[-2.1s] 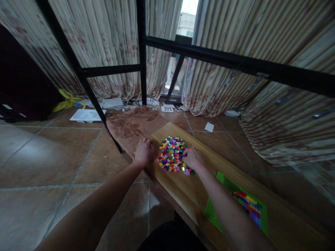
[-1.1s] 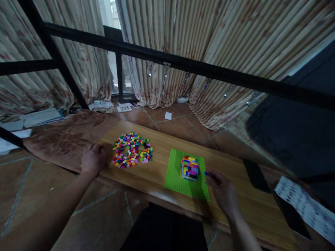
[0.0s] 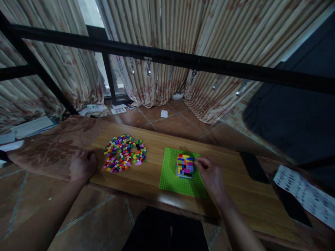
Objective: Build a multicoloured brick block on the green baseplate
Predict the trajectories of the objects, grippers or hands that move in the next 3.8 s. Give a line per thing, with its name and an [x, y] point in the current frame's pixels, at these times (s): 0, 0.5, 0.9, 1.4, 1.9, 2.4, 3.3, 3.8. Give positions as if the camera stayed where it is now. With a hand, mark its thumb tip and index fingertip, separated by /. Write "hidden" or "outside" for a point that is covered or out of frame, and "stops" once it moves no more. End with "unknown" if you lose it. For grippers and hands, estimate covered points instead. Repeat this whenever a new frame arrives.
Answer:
left hand: [93, 155]/[94, 155] [182, 159]/[181, 147] [186, 158]/[186, 150] [188, 159]/[188, 153] [189, 157]/[190, 158] [182, 153]/[183, 151] [121, 174]/[123, 169] [130, 159]/[115, 150]
right hand: [196, 161]/[195, 161] [199, 156]/[195, 155] [193, 157]/[191, 156] [193, 157]/[191, 157] [193, 157]/[191, 157] [207, 160]/[202, 161] [146, 171]/[145, 168] [141, 160]/[141, 157]

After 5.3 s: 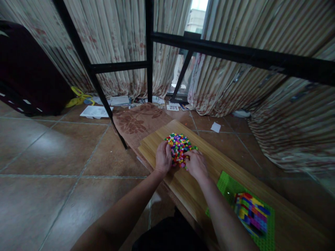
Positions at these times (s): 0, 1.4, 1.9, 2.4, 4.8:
left hand: [168, 145]/[170, 142] [241, 200]/[245, 193] [251, 192]/[251, 186] [254, 197]/[254, 194] [197, 177]/[196, 175]
right hand: [187, 158]/[183, 155] [287, 228]/[274, 216] [266, 207]/[257, 197] [285, 214]/[275, 204] [262, 199]/[255, 194]

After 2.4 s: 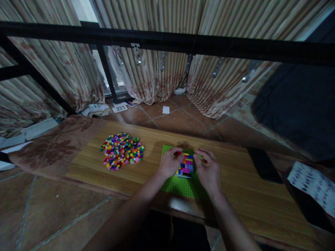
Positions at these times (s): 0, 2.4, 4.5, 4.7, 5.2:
small red brick: hidden hidden [105, 147] [132, 154] [183, 155]
left hand: [182, 155]/[184, 152] [134, 170]/[136, 167] [106, 152]/[109, 152] [135, 153]/[140, 153] [182, 157]/[184, 158]
right hand: [196, 155]/[193, 152] [186, 154]/[186, 151] [206, 177]/[205, 172] [205, 175]/[203, 172] [205, 174]/[201, 171]

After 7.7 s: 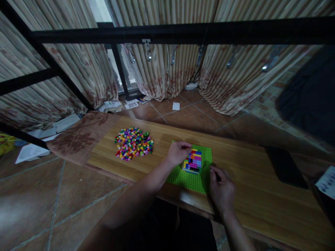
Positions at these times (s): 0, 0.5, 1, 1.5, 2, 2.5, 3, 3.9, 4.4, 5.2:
left hand: [191, 151]/[193, 148] [191, 150]/[194, 149] [175, 150]/[178, 150] [168, 158]/[172, 157] [167, 158]/[172, 157] [167, 159]/[172, 158] [167, 162]/[172, 158] [165, 162]/[169, 161] stops
right hand: [212, 171]/[209, 169] [212, 171]/[209, 168] [215, 170]/[213, 167] [190, 153]/[189, 151] [190, 154]/[189, 153] [189, 152]/[190, 149] [189, 153]/[189, 150] [188, 152]/[188, 150] [192, 148]/[192, 147] [192, 152]/[190, 154]

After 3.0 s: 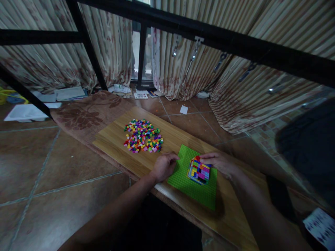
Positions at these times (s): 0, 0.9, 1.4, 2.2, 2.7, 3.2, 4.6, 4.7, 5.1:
left hand: [174, 164]/[180, 162] [172, 164]/[176, 164] [174, 163]/[178, 164] [174, 163]/[178, 164] [190, 164]/[195, 161] [194, 169]/[196, 159] [204, 173]/[210, 167] stops
right hand: [199, 161]/[198, 158] [198, 160]/[197, 158] [205, 158]/[203, 157] [203, 162]/[200, 163] [202, 162]/[197, 161] [219, 170]/[218, 169] [211, 167]/[211, 167] stops

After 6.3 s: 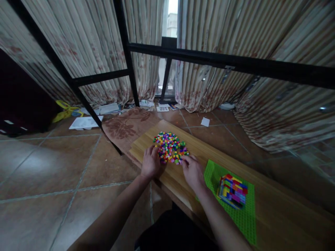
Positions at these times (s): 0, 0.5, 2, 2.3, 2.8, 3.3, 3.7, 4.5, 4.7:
small yellow brick: hidden hidden [248, 196] [245, 186] [246, 187] hidden hidden hidden hidden
lime green and pink brick piece: [178, 162] [178, 170] stops
left hand: [157, 156]/[160, 149] [158, 154]/[160, 149] [237, 197]/[234, 190] [236, 178]/[237, 171] [240, 183]/[241, 177] [241, 184]/[241, 179] [242, 185]/[242, 182] [232, 176]/[232, 171] [195, 188]/[198, 180]
right hand: [183, 162]/[179, 159] [180, 160]/[176, 159] [249, 204]/[244, 195] [248, 191]/[244, 184] [248, 193]/[249, 186] [252, 190]/[244, 187] [248, 188]/[243, 187] [266, 210]/[255, 206] [237, 211]/[230, 204]

